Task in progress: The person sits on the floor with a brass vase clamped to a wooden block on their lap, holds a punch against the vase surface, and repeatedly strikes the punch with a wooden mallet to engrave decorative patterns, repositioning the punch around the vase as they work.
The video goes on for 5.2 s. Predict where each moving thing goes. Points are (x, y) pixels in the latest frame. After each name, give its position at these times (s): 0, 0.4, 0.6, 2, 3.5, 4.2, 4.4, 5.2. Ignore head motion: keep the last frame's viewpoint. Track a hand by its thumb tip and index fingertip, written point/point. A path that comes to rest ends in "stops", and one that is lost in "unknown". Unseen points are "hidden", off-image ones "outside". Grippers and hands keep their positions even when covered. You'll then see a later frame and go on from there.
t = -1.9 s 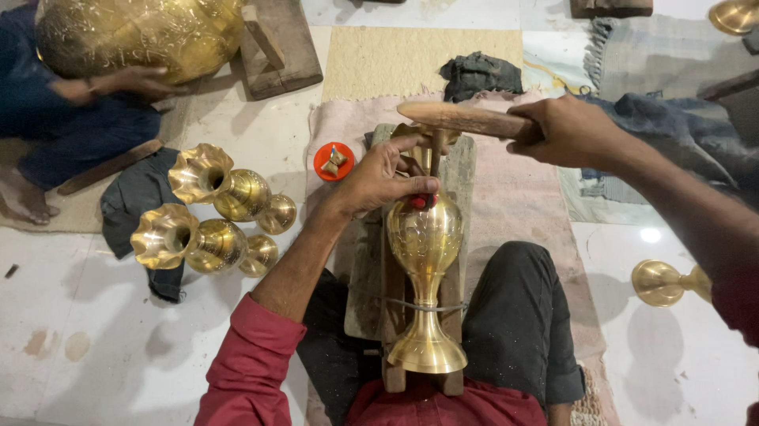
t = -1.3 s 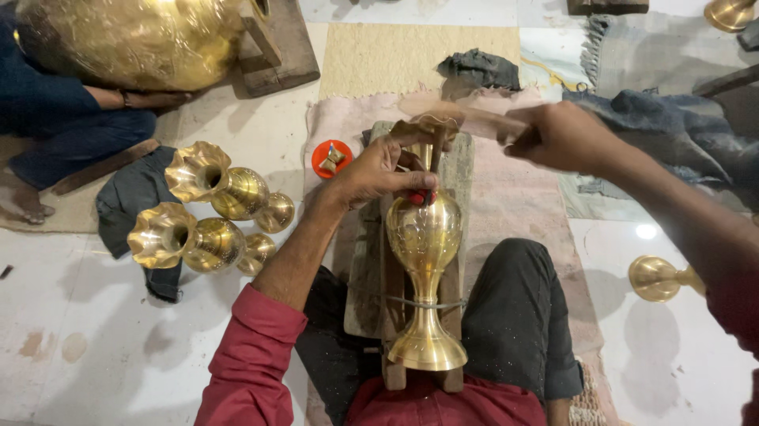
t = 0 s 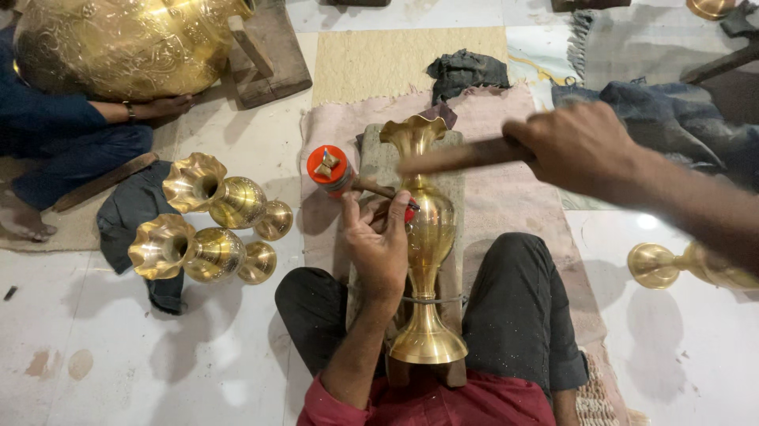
wooden mallet stick: (474, 155) (375, 81) (367, 105) (417, 124) (434, 149) (470, 135) (471, 137) (471, 147)
metal engraving punch: (382, 191) (386, 190) (387, 189) (390, 184) (388, 206) (392, 203) (393, 204) (381, 194)
left hand: (402, 196)/(368, 177) (404, 196)/(371, 175) (406, 194)/(371, 172) (409, 191)/(386, 168) (403, 208)/(381, 198) (407, 209)/(376, 186) stops
right hand: (523, 147)/(524, 144) (447, 101)/(432, 76) (445, 108)/(428, 89) (491, 103)/(481, 96) (502, 150)/(425, 126) (491, 151)/(425, 126) (496, 151)/(424, 119) (540, 165)/(493, 128)

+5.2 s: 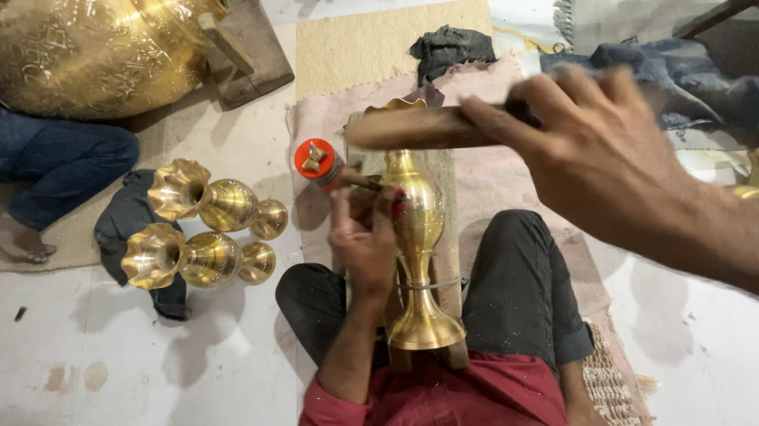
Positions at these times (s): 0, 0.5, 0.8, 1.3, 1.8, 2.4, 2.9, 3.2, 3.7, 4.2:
wooden mallet stick: (457, 127) (490, 165) (490, 157) (496, 75) (481, 114) (513, 94) (513, 101) (532, 78) (499, 131) (484, 153)
metal engraving punch: (372, 183) (408, 164) (403, 163) (408, 161) (413, 164) (417, 157) (418, 157) (418, 159) (392, 156) (383, 197)
left hand: (389, 196)/(365, 174) (415, 183)/(406, 137) (412, 182)/(393, 142) (417, 179)/(405, 140) (423, 177)/(411, 139) (423, 179)/(406, 137) (421, 180)/(410, 140) (425, 179)/(412, 132) (404, 168)/(397, 125) (398, 202)/(366, 182)
right hand: (528, 139)/(478, 106) (519, 205)/(504, 154) (533, 171)/(490, 149) (531, 133)/(517, 69) (540, 134)/(510, 102) (547, 134)/(528, 79) (544, 140)/(531, 100) (533, 143)/(538, 106) (539, 171)/(522, 122) (532, 162)/(480, 141)

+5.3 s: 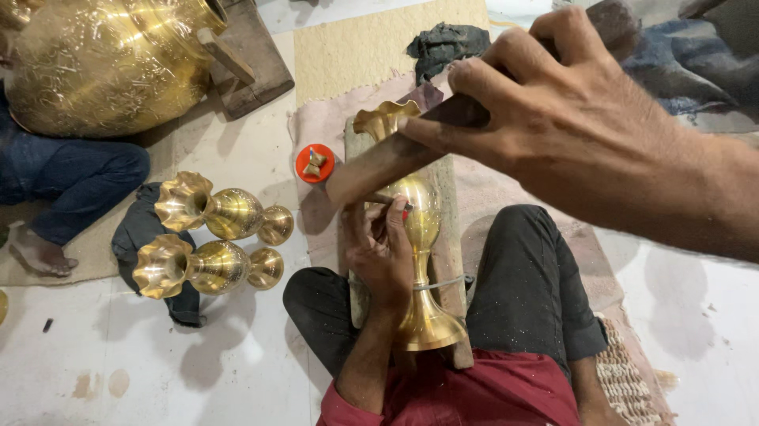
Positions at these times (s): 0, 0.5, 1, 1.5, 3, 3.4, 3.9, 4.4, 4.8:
wooden mallet stick: (451, 123) (438, 131) (421, 132) (422, 109) (482, 122) (480, 163) (408, 126) (421, 152) (457, 141)
metal engraving punch: (383, 199) (384, 198) (386, 197) (390, 195) (397, 188) (379, 210) (382, 213) stops
left hand: (400, 205)/(368, 185) (401, 203)/(371, 183) (401, 204)/(373, 181) (403, 202)/(375, 175) (406, 200)/(389, 169) (397, 216)/(365, 195) (401, 215)/(381, 205) (400, 210)/(388, 203) (403, 213)/(391, 205)
right hand: (487, 130)/(412, 122) (501, 125)/(421, 118) (499, 118)/(430, 105) (492, 133)/(440, 85) (542, 129)/(483, 105) (531, 178)/(480, 153) (487, 161)/(435, 107) (487, 146)/(411, 138) (507, 149)/(428, 138)

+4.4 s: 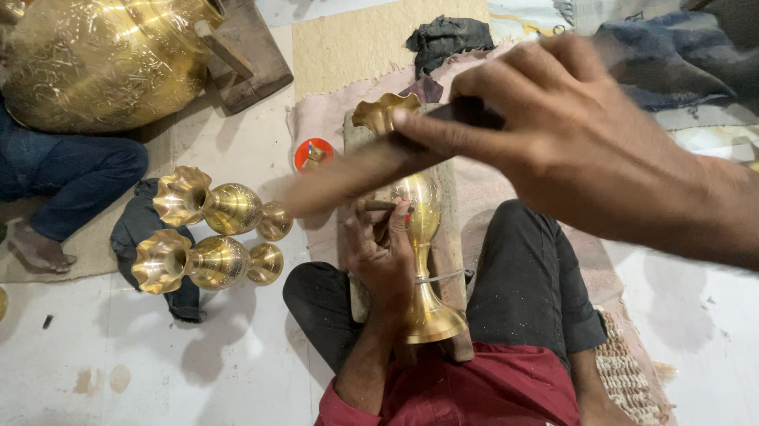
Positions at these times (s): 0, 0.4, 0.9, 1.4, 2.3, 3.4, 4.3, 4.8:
wooden mallet stick: (421, 144) (457, 134) (455, 136) (461, 139) (473, 137) (464, 138) (475, 146) (478, 150)
metal engraving punch: (382, 206) (386, 205) (387, 203) (390, 203) (392, 199) (397, 194) (403, 196) (404, 192)
left hand: (400, 204)/(387, 197) (403, 207)/(391, 200) (403, 207)/(390, 196) (406, 209)/(390, 193) (407, 207)/(388, 181) (409, 207)/(393, 171) (407, 208)/(399, 169) (407, 207)/(400, 167)
right hand: (487, 139)/(411, 131) (507, 142)/(428, 131) (487, 150)/(428, 126) (502, 148)/(443, 129) (530, 137)/(466, 124) (521, 141)/(476, 118) (531, 144)/(482, 128) (541, 156)/(495, 136)

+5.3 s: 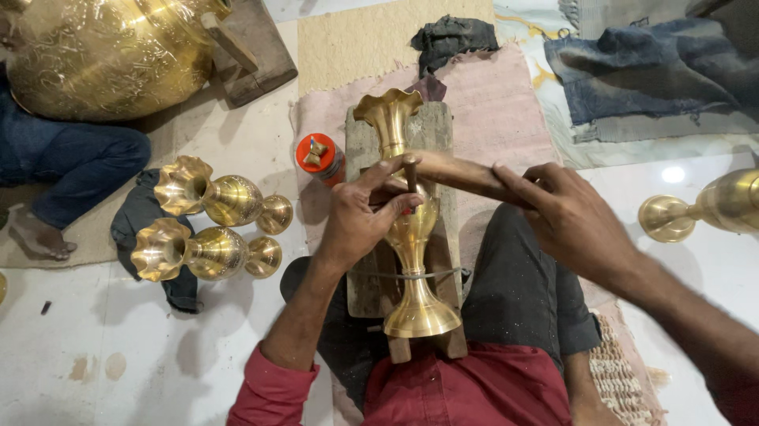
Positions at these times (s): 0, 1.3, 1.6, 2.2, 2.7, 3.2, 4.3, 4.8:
wooden mallet stick: (486, 181) (499, 137) (546, 125) (504, 182) (480, 146) (445, 159) (480, 196) (477, 167)
metal engraving punch: (412, 181) (423, 174) (424, 177) (340, 168) (336, 139) (351, 141) (411, 192) (415, 190)
left hand: (415, 200)/(411, 158) (424, 200)/(423, 155) (418, 198)/(423, 151) (357, 183)/(339, 149) (349, 144)/(334, 126) (360, 135)/(345, 119) (418, 213)/(413, 165) (422, 212)/(408, 165)
right hand: (522, 216)/(499, 171) (541, 170)/(524, 129) (541, 169)/(542, 129) (510, 237)/(512, 204) (449, 175)/(457, 156) (422, 210)/(432, 148) (510, 235)/(524, 218) (538, 172)/(540, 164)

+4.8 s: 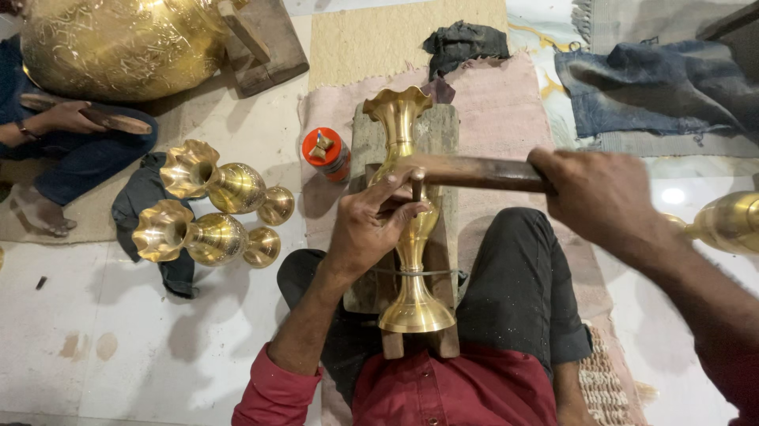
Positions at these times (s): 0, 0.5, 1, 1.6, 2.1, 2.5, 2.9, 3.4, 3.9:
wooden mallet stick: (480, 173) (485, 89) (498, 86) (462, 150) (470, 179) (474, 176) (434, 145) (431, 140) (439, 144)
metal engraving punch: (417, 191) (418, 190) (423, 189) (426, 188) (390, 168) (411, 179) (416, 181) (421, 177) (424, 179)
left hand: (423, 213)/(412, 165) (421, 212)/(417, 172) (418, 208)/(421, 163) (416, 207)/(426, 165) (400, 188)/(389, 145) (417, 203)/(412, 158) (422, 198)/(417, 166) (426, 200)/(426, 164) (426, 199)/(425, 148)
right hand: (540, 182)/(542, 174) (506, 164)/(507, 158) (511, 167)/(509, 159) (516, 170)/(512, 160) (513, 212)/(528, 198) (522, 186)/(526, 178) (497, 143)/(494, 130) (488, 144)/(489, 134) (495, 145)/(492, 140)

